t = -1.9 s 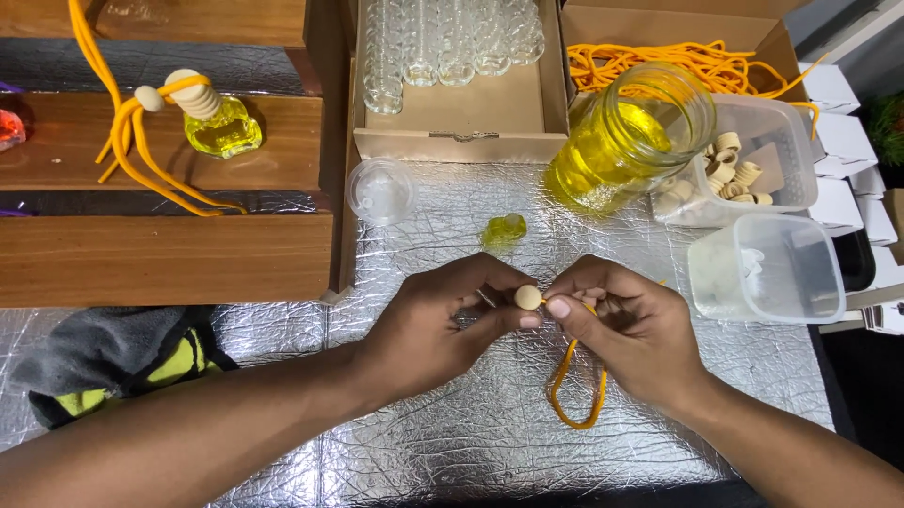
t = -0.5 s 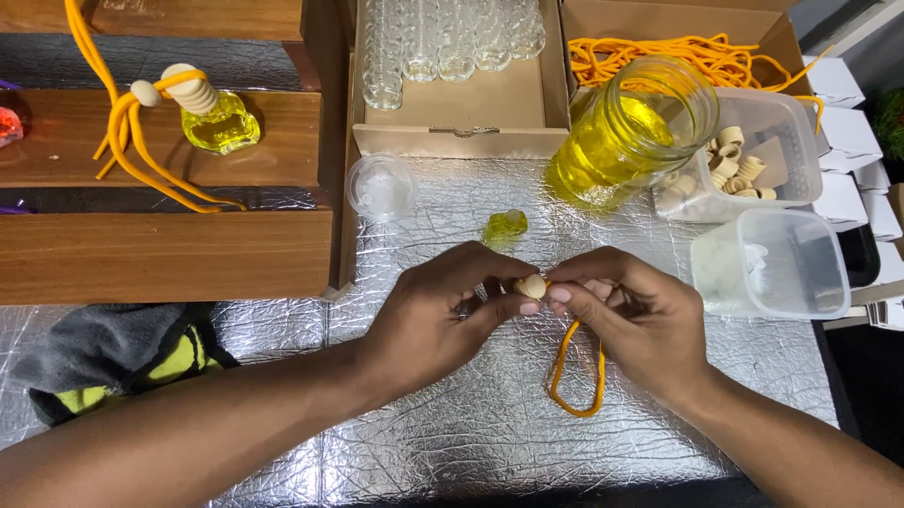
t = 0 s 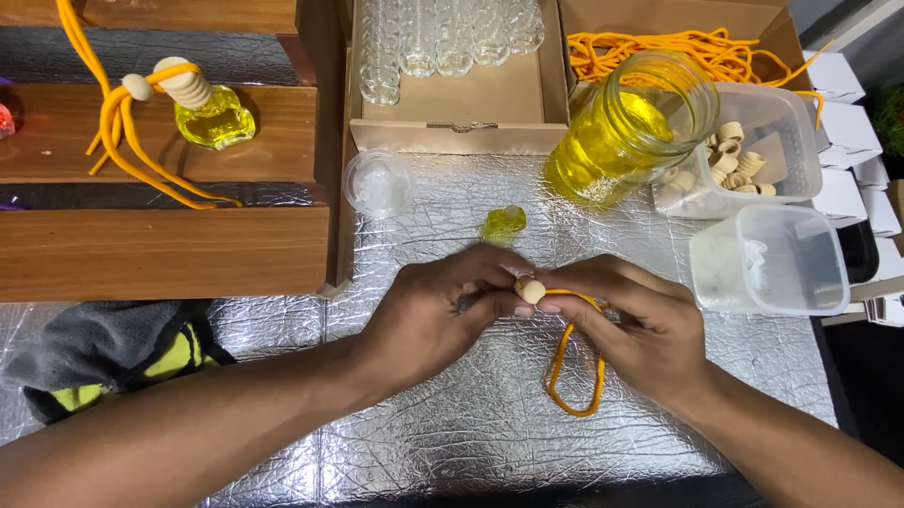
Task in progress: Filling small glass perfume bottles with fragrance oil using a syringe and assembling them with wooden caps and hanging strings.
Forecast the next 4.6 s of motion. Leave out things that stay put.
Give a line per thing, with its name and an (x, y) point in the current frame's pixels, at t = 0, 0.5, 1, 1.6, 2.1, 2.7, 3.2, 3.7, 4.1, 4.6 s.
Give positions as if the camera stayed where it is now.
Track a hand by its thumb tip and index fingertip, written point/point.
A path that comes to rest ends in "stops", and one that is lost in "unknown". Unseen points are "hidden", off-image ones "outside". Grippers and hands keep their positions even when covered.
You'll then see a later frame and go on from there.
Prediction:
ribbed wooden cap: (531, 291) (542, 287) (551, 292) (546, 281) (569, 254) (567, 259) (574, 257) (587, 245) (586, 276) (594, 238)
orange cord: (559, 360) (561, 356) (562, 356) (561, 343) (559, 302) (555, 293) (548, 286) (578, 281) (569, 277) (603, 318)
left hand: (524, 306)/(525, 271) (518, 292)/(526, 278) (518, 298)/(520, 289) (526, 292)/(535, 272) (506, 292)/(550, 249) (525, 289)/(552, 255) (529, 309)/(556, 254) (533, 341)/(563, 241) (550, 421)/(573, 312) (527, 482)/(516, 483)
right hand: (545, 316)/(545, 274) (545, 310)/(550, 273) (542, 315)/(547, 280) (545, 304)/(542, 270) (568, 278)/(564, 237) (567, 282)/(565, 244) (570, 277)/(572, 245) (582, 269)/(585, 236) (583, 299)/(584, 257) (592, 256)/(587, 219)

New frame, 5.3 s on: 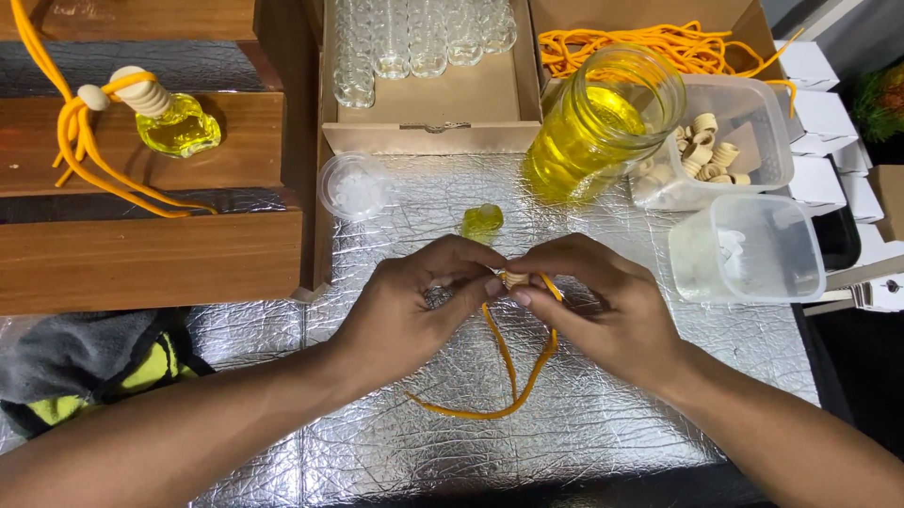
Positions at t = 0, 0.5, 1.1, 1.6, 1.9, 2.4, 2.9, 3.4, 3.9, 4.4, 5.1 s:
ribbed wooden cap: (516, 279) (527, 268) (542, 258) (522, 299) (532, 280) (505, 334) (542, 280) (548, 241) (540, 241) (515, 260) (515, 266)
orange cord: (548, 346) (546, 340) (563, 331) (557, 353) (555, 350) (550, 376) (510, 352) (533, 343) (529, 355) (518, 365) (545, 360)
left hand: (497, 290)/(502, 268) (488, 286)/(509, 262) (487, 303)/(524, 251) (506, 316)/(503, 300) (500, 307)/(512, 284) (491, 300)/(544, 270) (509, 335)/(544, 352) (518, 430)/(536, 440) (521, 465)/(506, 475) (522, 488)/outside (547, 405)/(482, 453)
right hand: (517, 302)/(514, 267) (530, 293)/(526, 256) (550, 262)/(549, 242) (533, 309)/(531, 290) (541, 288)/(542, 272) (517, 352)/(521, 328) (558, 294)/(571, 278) (556, 249)/(563, 230) (549, 246)/(551, 231) (527, 267)/(521, 244) (525, 271)/(524, 256)

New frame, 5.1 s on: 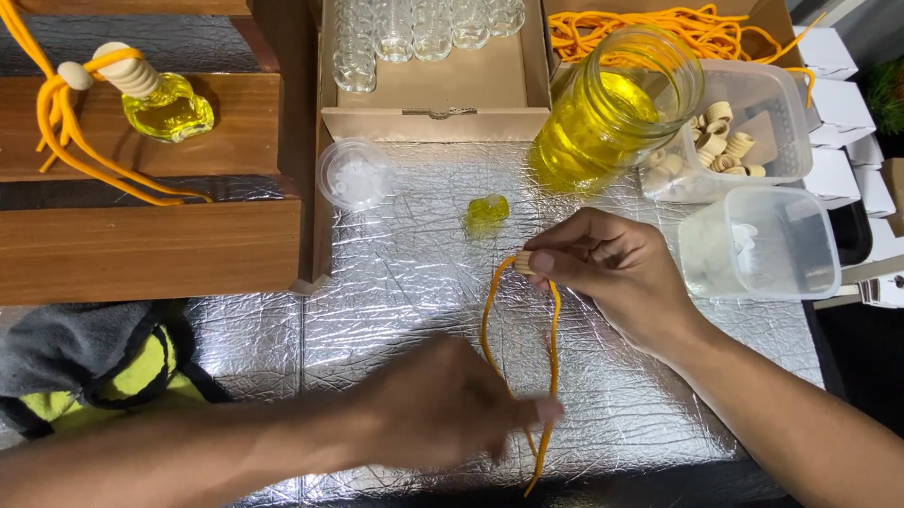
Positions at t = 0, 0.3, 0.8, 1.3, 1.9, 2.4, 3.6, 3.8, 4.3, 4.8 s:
ribbed wooden cap: (524, 262) (520, 266) (519, 267) (526, 261) (511, 309) (537, 248) (534, 221) (530, 227) (532, 219) (522, 229)
orange cord: (554, 360) (554, 362) (556, 363) (556, 357) (533, 382) (513, 346) (526, 344) (528, 357) (528, 352) (521, 360)
left hand: (556, 408)/(489, 456) (494, 283)/(496, 256) (494, 286)/(513, 262) (489, 287)/(514, 254) (494, 296)/(545, 276) (511, 321)/(544, 322) (530, 431)/(517, 441) (529, 457)/(516, 463) (534, 463)/(504, 489) (522, 474)/(486, 497)
right hand: (534, 268)/(533, 252) (532, 273)/(533, 256) (530, 273)/(532, 256) (535, 269)/(538, 252) (529, 316)/(525, 293) (547, 256)/(550, 237) (544, 223)/(549, 211) (540, 226)/(544, 212) (541, 221)/(544, 208) (537, 231)/(531, 210)

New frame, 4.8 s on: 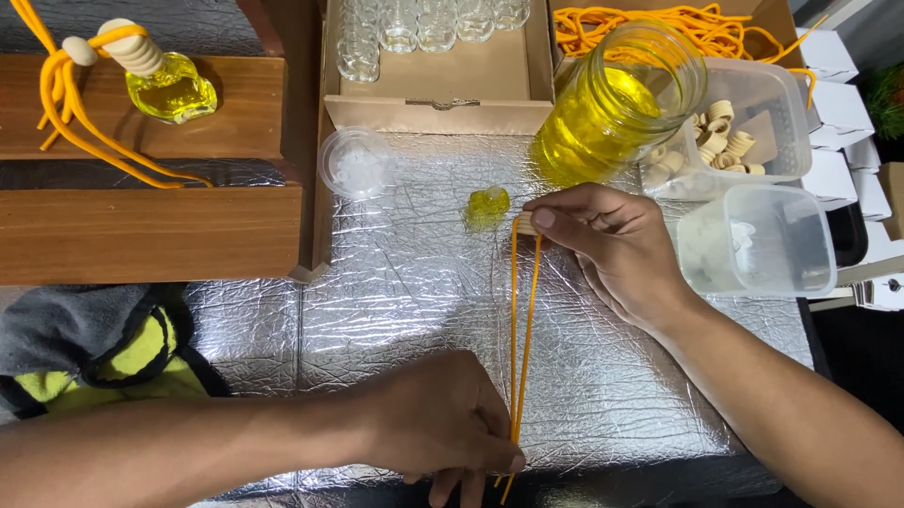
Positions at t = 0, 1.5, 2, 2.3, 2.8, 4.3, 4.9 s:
ribbed wooden cap: (525, 223) (514, 265) (516, 264) (515, 267) (513, 319) (537, 219) (535, 229)
orange cord: (523, 353) (539, 357) (541, 358) (539, 358) (519, 383) (534, 344) (552, 330)
left hand: (522, 465)/(486, 487) (498, 282)/(504, 259) (492, 280)/(505, 260) (492, 281)/(499, 262) (505, 305)/(538, 290) (540, 461)/(542, 463) (473, 260)/(485, 248)
right hand: (540, 225)/(535, 205) (525, 269)/(522, 249) (525, 268)/(523, 248) (526, 271)/(521, 252) (530, 321)/(523, 305) (549, 219)/(550, 209) (551, 229)/(550, 214)

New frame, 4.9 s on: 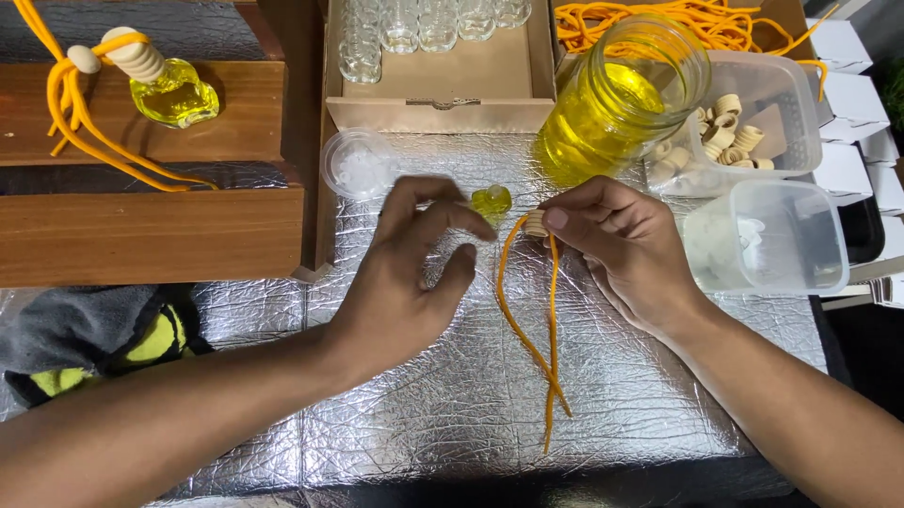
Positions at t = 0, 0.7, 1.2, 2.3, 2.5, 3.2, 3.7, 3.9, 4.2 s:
ribbed wooden cap: (535, 223) (546, 211) (533, 244) (531, 247) (527, 248) (535, 244) (531, 244) stops
small glass bottle of yellow oil: (490, 200) (487, 212) (519, 278) (503, 267) (500, 266) (511, 258) (505, 258) stops
left hand: (472, 255)/(483, 242) (505, 263)/(497, 249) (526, 320)/(520, 312) (511, 294)/(501, 249) (512, 288)/(495, 252) (504, 280)/(517, 241) (497, 269)/(505, 239) (512, 291)/(511, 254) (486, 252)/(486, 265)
right hand: (551, 223)/(550, 208) (551, 219)/(559, 203) (546, 248)/(552, 226) (541, 261)/(553, 235) (539, 266)/(546, 237) (547, 260)/(559, 236) (542, 259)/(549, 232) stops

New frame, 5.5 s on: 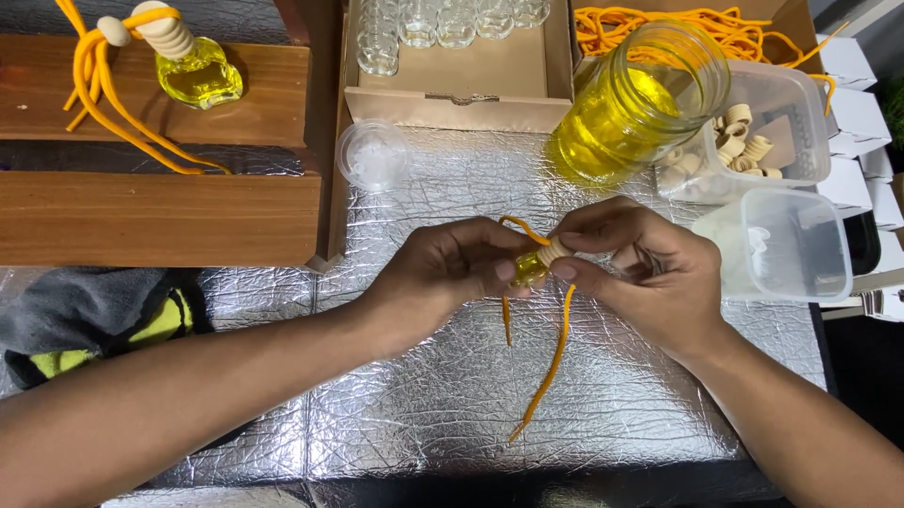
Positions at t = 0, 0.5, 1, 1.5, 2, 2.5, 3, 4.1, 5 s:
ribbed wooden cap: (552, 253) (542, 260) (552, 250) (549, 246) (549, 258) (553, 260) (559, 280) (558, 280) (535, 246)
orange cord: (566, 317) (565, 321) (563, 318) (559, 316) (549, 323) (546, 323) (563, 337) (566, 337) (569, 271)
small glass bottle of yellow oil: (528, 268) (516, 274) (530, 271) (524, 258) (522, 272) (521, 269) (523, 293) (520, 291) (512, 253)
left hand: (518, 279)/(532, 250) (532, 309)/(518, 259) (529, 287)/(537, 252) (516, 265)/(507, 254) (532, 312)/(519, 256) (536, 297)/(536, 264) (542, 322)/(522, 307) (541, 313)/(534, 293) (503, 271)/(525, 195)
right hand: (558, 270)/(578, 251) (549, 277)/(567, 257) (559, 264)/(578, 248) (557, 263)/(574, 244) (553, 269)/(549, 235) (561, 271)/(547, 236) (551, 297)/(535, 276) (544, 299)/(536, 273) (528, 271)/(535, 235)

